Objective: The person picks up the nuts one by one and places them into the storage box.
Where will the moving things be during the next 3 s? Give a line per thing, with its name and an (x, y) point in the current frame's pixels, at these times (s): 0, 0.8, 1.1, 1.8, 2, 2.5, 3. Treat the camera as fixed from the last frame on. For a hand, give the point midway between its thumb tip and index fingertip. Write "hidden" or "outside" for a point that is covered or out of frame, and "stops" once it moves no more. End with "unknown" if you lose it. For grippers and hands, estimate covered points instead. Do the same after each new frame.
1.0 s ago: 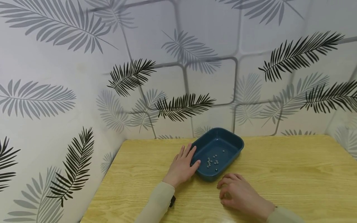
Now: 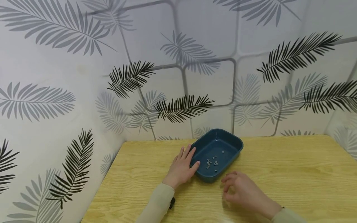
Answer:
small metal nut: (224, 193) (225, 179) (224, 172) (218, 157) (216, 153) (211, 150) hidden
right hand: (222, 188) (223, 175) (222, 169) (217, 155) (215, 152) (210, 148) unknown

